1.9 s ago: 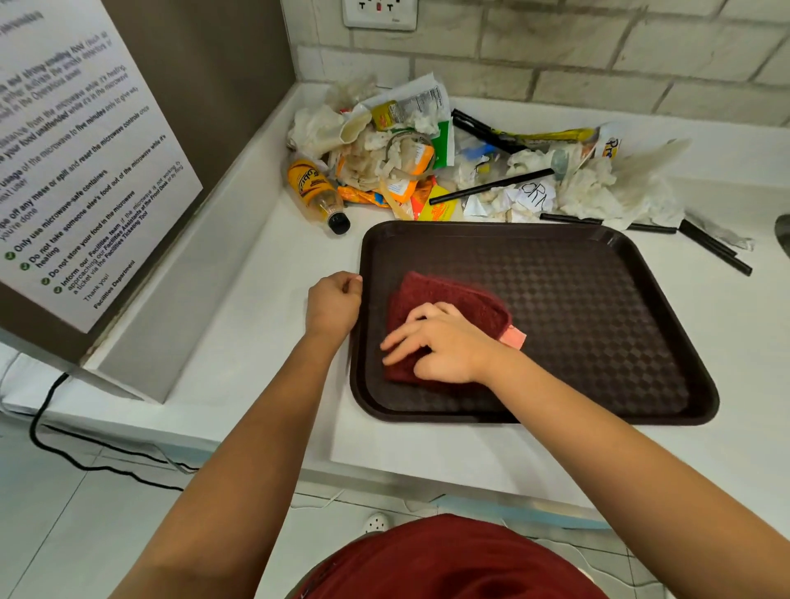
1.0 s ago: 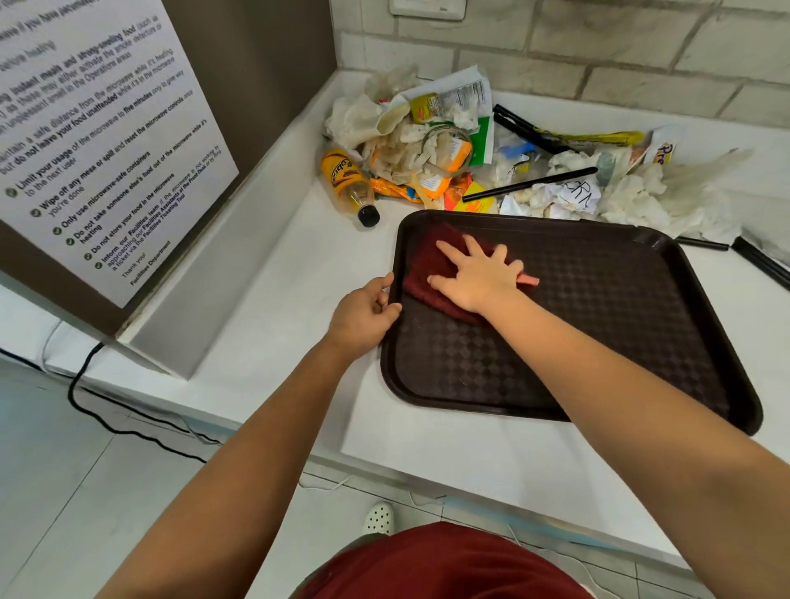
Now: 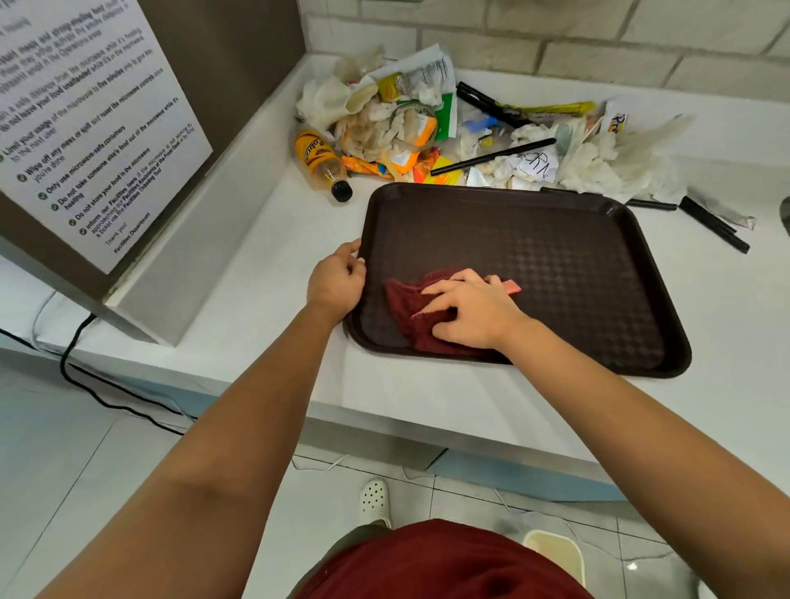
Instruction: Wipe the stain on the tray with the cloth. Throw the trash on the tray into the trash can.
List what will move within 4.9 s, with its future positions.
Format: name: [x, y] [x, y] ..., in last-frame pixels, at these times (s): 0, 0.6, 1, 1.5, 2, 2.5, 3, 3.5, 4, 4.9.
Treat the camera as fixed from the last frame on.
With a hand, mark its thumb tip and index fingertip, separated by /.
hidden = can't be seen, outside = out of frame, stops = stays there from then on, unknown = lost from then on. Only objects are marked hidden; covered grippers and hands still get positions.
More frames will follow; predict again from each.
dark red cloth: [430, 312] [571, 290] [546, 278] [566, 277] [653, 265] outside outside outside outside [699, 379]
dark brown plastic tray: [512, 272] [513, 276] [515, 280] [515, 280] [515, 280] [515, 280] [515, 280] [515, 280] [515, 280] [512, 292]
left hand: [358, 257]/[358, 240] [364, 261]/[359, 245] [477, 244]/[472, 243] [510, 234]/[526, 233] [563, 224]/[581, 226] [700, 348]/[691, 266] [750, 417]/[735, 364] [714, 396]/[715, 373] [587, 321]/[594, 301] [357, 282]/[352, 246]
right hand: [434, 326]/[414, 313] [559, 282]/[561, 263] [521, 269]/[516, 240] [553, 250]/[540, 221] [642, 248]/[609, 240] outside outside [759, 383]/[763, 354] [745, 360]/[754, 343] [667, 317]/[670, 310]

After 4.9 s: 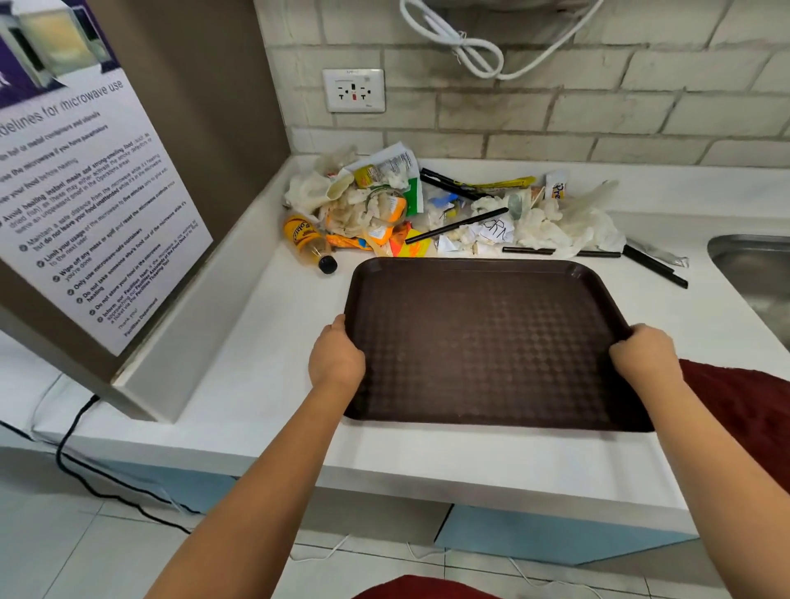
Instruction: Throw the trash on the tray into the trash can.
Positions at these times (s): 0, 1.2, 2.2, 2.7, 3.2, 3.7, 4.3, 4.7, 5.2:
dark brown plastic tray: [486, 340] [365, 371] [361, 351] [360, 353] [362, 351] [360, 350] [358, 348] stops
left hand: [346, 343]/[339, 311] [272, 353]/[264, 335] [270, 332]/[265, 316] [270, 333]/[263, 318] stops
right hand: [628, 350]/[630, 343] [502, 370]/[509, 374] [494, 351]/[500, 354] [492, 349]/[500, 352] [492, 350]/[496, 345] [493, 351]/[492, 346] [493, 351]/[496, 345] [494, 349]/[498, 341] [489, 356]/[497, 342]

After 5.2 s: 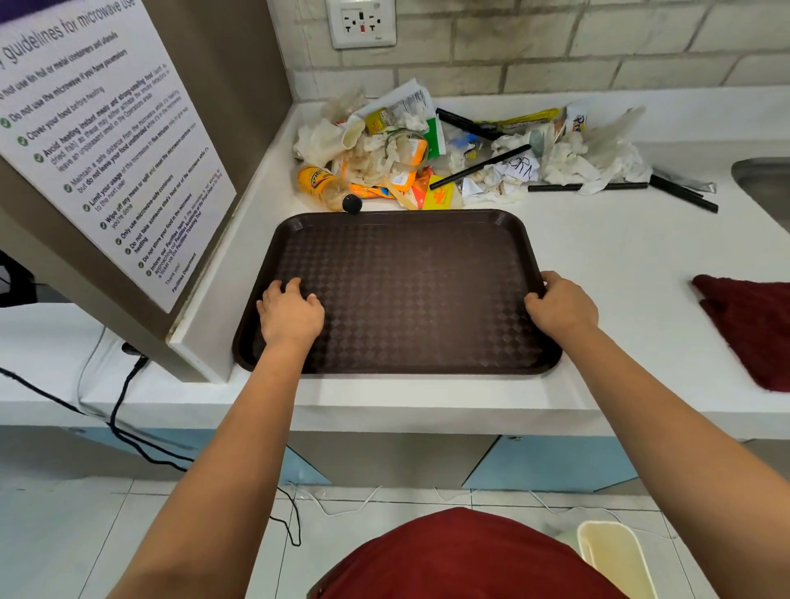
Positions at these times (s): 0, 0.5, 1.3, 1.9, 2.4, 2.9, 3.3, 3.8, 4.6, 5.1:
plastic bottle with yellow label: [325, 186] [325, 186] [320, 179] [321, 191] [353, 179] [459, 239] [530, 314] [625, 535] [597, 588] [595, 569]
black straw: [480, 166] [480, 166] [480, 166] [483, 166] [494, 158] [644, 228] [724, 321] outside outside outside
left hand: [307, 293]/[290, 277] [323, 288]/[310, 276] [341, 177]/[317, 177] [348, 176]/[313, 177] [373, 166]/[325, 150] [456, 257]/[444, 206] [541, 365]/[540, 299] outside/[697, 584] outside [655, 591]/[624, 583]
right hand: [534, 292]/[538, 279] [533, 301]/[545, 279] [494, 182]/[485, 173] [474, 174]/[464, 169] [499, 159]/[490, 145] [634, 233]/[653, 211] [719, 323]/[750, 308] outside outside outside

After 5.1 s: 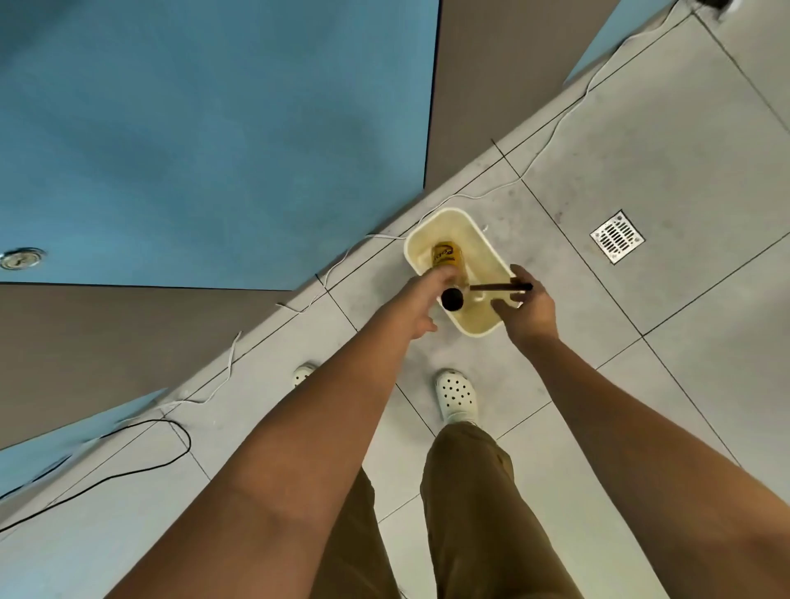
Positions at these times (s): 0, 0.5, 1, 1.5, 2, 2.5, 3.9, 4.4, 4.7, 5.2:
black straw: [500, 287] [481, 294] [465, 300] stops
left hand: [460, 275]/[440, 282] [392, 309]/[400, 308] unknown
right hand: [501, 306]/[510, 279] [500, 330]/[493, 304] unknown

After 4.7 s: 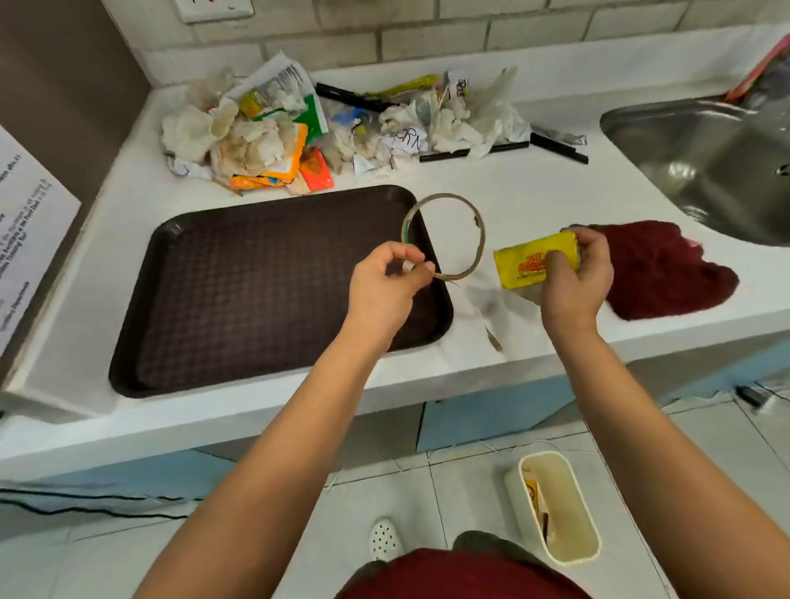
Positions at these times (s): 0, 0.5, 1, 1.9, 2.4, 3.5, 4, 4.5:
thin paper ring: [443, 237] [661, 418] [620, 497] hidden hidden hidden hidden hidden
small yellow packet: [537, 261] [730, 425] [680, 543] [566, 489] hidden hidden hidden hidden
left hand: [430, 269]/[424, 260] [631, 449]/[644, 445] [612, 512]/[622, 504] [562, 501]/[559, 494] [586, 469]/[592, 463] [357, 254]/[366, 241] [270, 170]/[272, 159] [274, 156]/[265, 124]
right hand: [555, 260]/[564, 233] [745, 440]/[761, 418] [682, 555]/[690, 535] [592, 536]/[593, 520] [600, 499]/[593, 478] [476, 281]/[464, 268] [396, 192]/[385, 183] [311, 158]/[306, 159]

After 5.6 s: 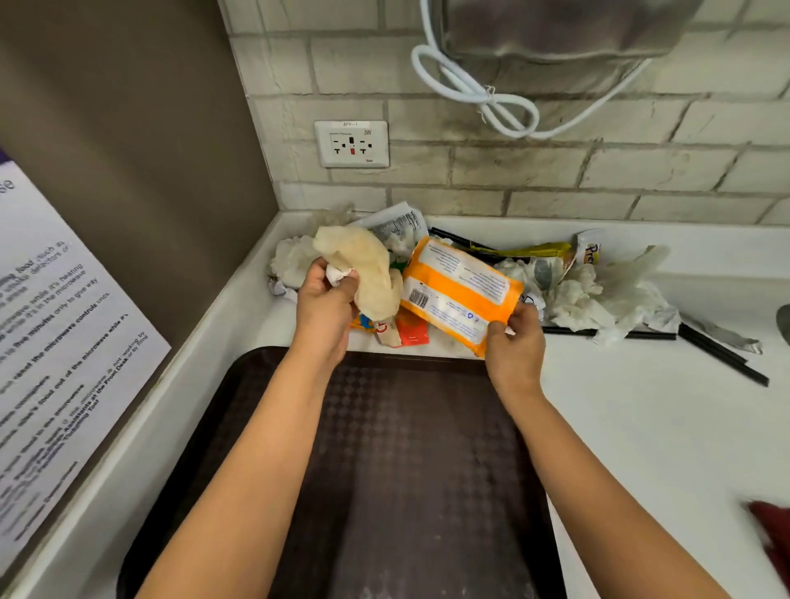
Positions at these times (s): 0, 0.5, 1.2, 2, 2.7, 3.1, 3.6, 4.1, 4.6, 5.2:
stained crumpled tissue: [363, 266] [442, 394] outside outside outside outside outside outside outside hidden
orange and white wrapper: [459, 294] [598, 419] outside outside outside outside outside outside outside hidden
left hand: [355, 272]/[351, 249] [436, 419]/[432, 380] outside outside outside outside outside outside outside [441, 490]/[453, 479]
right hand: [498, 322]/[497, 308] [679, 496]/[691, 484] outside outside outside outside outside outside outside [572, 538]/[565, 520]

